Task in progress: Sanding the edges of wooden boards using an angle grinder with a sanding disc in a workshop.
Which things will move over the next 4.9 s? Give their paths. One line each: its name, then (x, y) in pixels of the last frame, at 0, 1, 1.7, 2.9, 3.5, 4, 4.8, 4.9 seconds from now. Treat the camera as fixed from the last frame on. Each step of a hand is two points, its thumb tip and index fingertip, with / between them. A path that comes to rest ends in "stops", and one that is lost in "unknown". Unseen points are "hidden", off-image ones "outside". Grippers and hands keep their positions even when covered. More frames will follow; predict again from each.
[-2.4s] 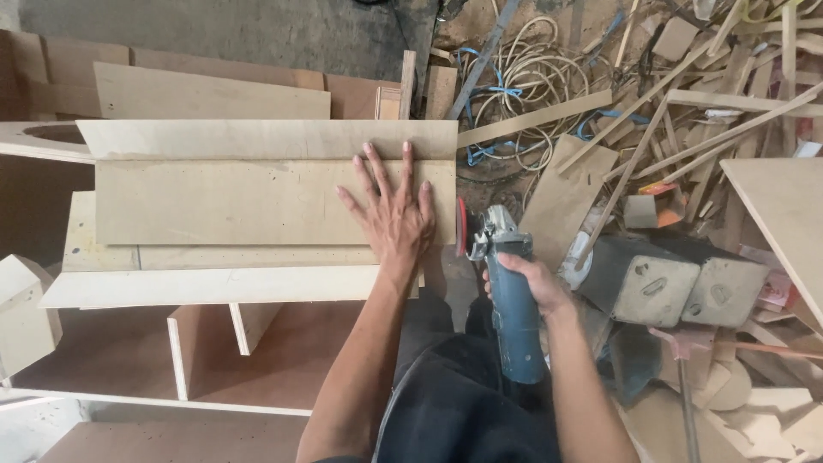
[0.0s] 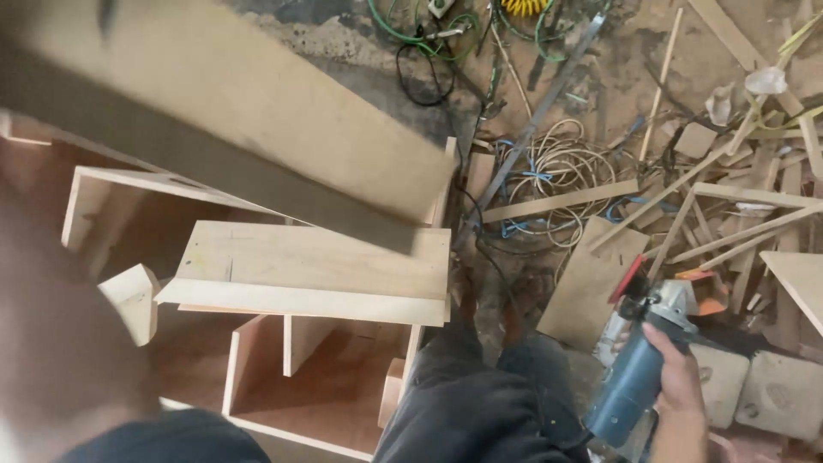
blue angle grinder with red sanding disc: (639, 354) (622, 322) (622, 282) (532, 224) (533, 241) (530, 267) (537, 312) (544, 313)
right hand: (646, 326)/(638, 338) (592, 280)/(617, 311) (586, 253)/(604, 255) (515, 193)/(516, 214) (510, 211)/(513, 232) (508, 238)/(510, 257) (514, 278)/(517, 296) (520, 282)/(525, 299)

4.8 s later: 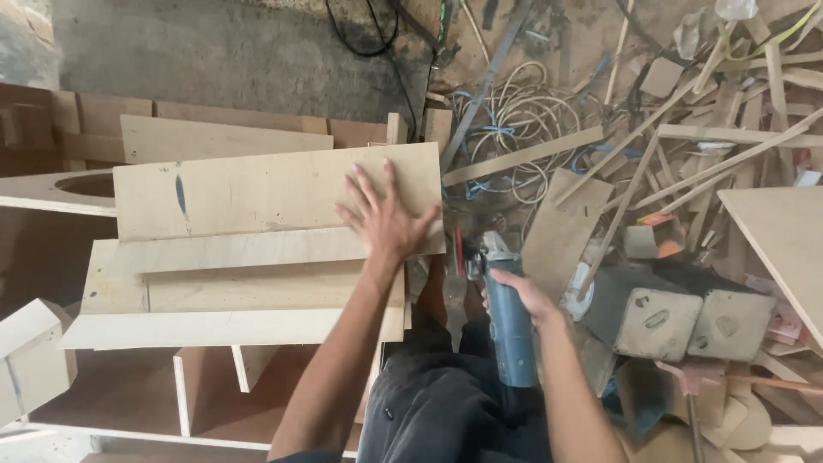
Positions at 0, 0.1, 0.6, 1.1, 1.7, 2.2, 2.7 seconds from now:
blue angle grinder with red sanding disc: (507, 304) (514, 304) (522, 283) (523, 268) (499, 216) (498, 236) (500, 281)
left hand: (439, 198)/(389, 154) (456, 208)/(401, 157) (447, 217)/(402, 158) (412, 122)/(381, 89) (395, 170)/(354, 141) stops
right hand: (480, 270)/(485, 284) (487, 274)/(493, 287) (498, 252)/(505, 265) (505, 240)/(502, 248) (475, 183)/(482, 203) (472, 205)/(478, 224) (471, 249)/(478, 262)

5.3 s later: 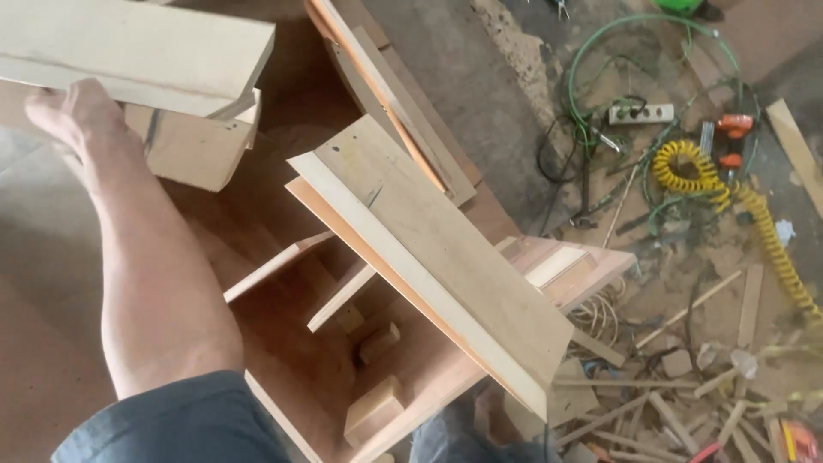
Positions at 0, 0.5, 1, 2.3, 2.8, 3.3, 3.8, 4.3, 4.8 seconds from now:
blue angle grinder with red sanding disc: hidden hidden outside outside outside (586, 451) (586, 451) (588, 445) (601, 429)
angled plywood board with blue streak: (122, 54) (152, 53) stops
angled plywood board with yellow stain: (435, 257) (435, 257) (427, 288) (532, 300) (530, 299) (513, 284) (511, 281) (515, 280) (520, 279)
angled plywood board with dark cross mark: (386, 278) (378, 272) (335, 345) (363, 350) stops
left hand: (89, 114)/(49, 98) (416, 297)/(412, 292) (355, 384)/(339, 384) (566, 383)/(588, 339) (579, 328)/(568, 282) (579, 322)/(563, 277) stops

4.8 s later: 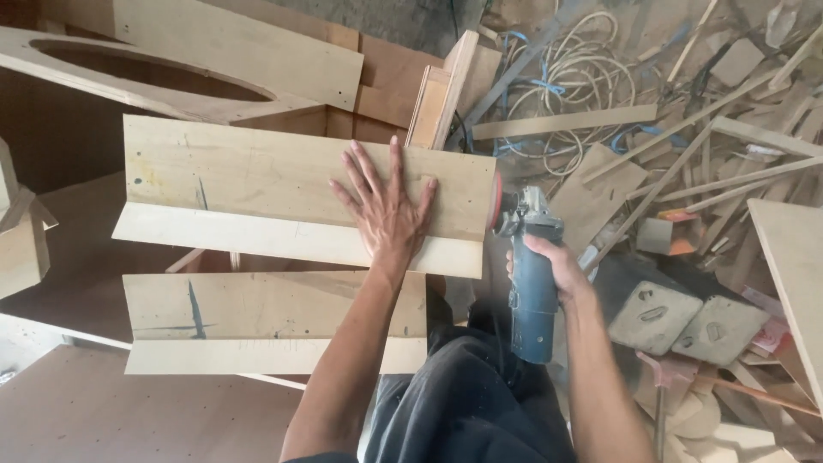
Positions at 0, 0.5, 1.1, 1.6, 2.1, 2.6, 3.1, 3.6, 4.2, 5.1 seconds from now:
blue angle grinder with red sanding disc: (535, 269) (540, 247) (531, 288) (523, 310) (559, 321) (545, 306) (528, 294) (526, 289) (545, 284) (576, 318)
left hand: (437, 180)/(393, 137) (435, 179)/(394, 137) (435, 178)/(394, 137) (447, 191)/(399, 144) (479, 237)/(465, 177) (456, 198)/(400, 159) (444, 197)/(383, 162) (444, 196)/(384, 161) (492, 225)/(445, 163) (478, 271)/(457, 190)
right hand: (509, 236)/(513, 242) (516, 216)/(517, 225) (506, 254)/(509, 264) (507, 279)/(501, 287) (539, 283)/(540, 295) (518, 275)/(522, 281) (503, 263)/(504, 270) (503, 258)/(503, 267) (526, 249)/(526, 262) (555, 283)/(559, 297)

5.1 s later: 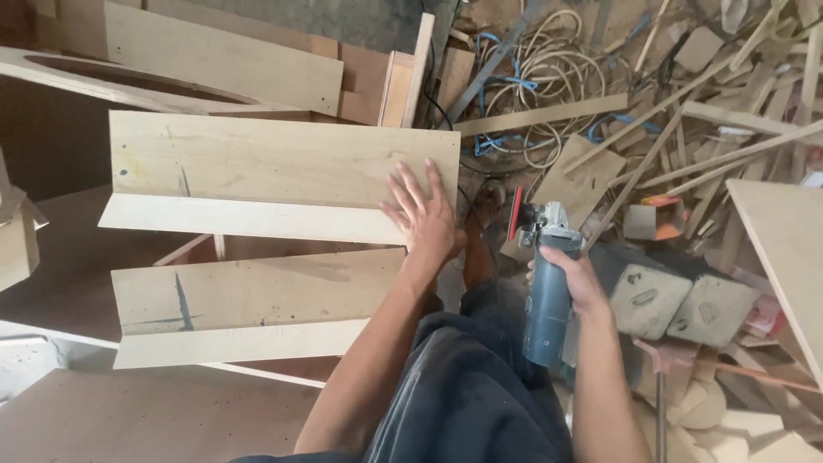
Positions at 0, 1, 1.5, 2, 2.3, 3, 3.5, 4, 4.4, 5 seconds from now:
blue angle grinder with red sanding disc: (552, 278) (614, 220) (609, 235) (603, 252) (599, 264) (605, 311) (607, 296) (557, 275) (505, 260) (496, 245)
angled plywood board with yellow stain: (283, 179) (250, 226) outside (167, 295) (285, 288) (260, 208) (268, 214) (276, 180) stops
left hand: (456, 241)/(429, 162) (325, 285)/(333, 272) (37, 317)/(41, 318) (165, 378)/(177, 388) (214, 294)/(219, 286) (409, 131)/(352, 95) (274, 242)/(278, 275) (330, 225)/(325, 231) (330, 196)/(279, 180) (403, 152)/(328, 126)
right hand: (528, 245)/(536, 261) (602, 204)/(590, 229) unknown

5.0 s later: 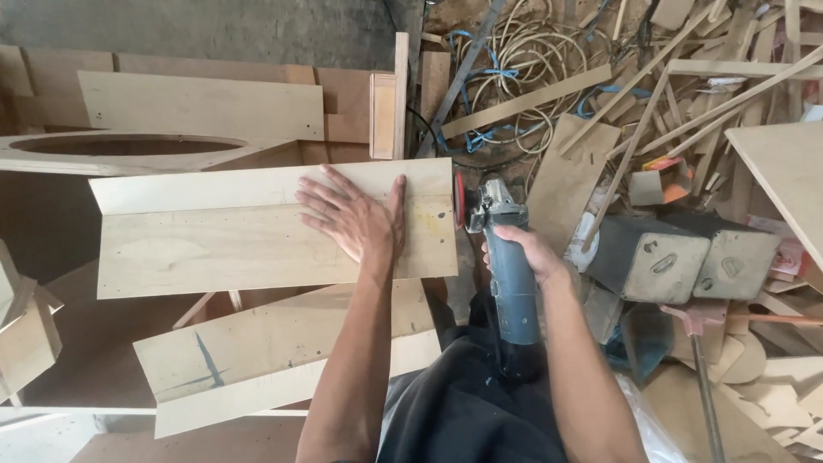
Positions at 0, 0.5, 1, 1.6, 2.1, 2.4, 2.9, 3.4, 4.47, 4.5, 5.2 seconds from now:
blue angle grinder with red sanding disc: (509, 257) (517, 263) (548, 276) (509, 261) (506, 260) (505, 260) (503, 248) (505, 233) (530, 271) (531, 269) (506, 262)
left hand: (400, 181)/(321, 169) (402, 180)/(321, 167) (378, 222)/(339, 193) (400, 177)/(321, 175) (401, 176)/(323, 175) unknown
right hand: (484, 230)/(488, 239) (494, 236)/(499, 245) (521, 244)/(528, 254) (485, 234)/(486, 244) (482, 232)/(484, 244) (482, 233)/(484, 246) (477, 223)/(484, 234) (481, 203)/(486, 214) (499, 239)/(507, 261) (500, 238)/(507, 260) (481, 233)/(486, 248)

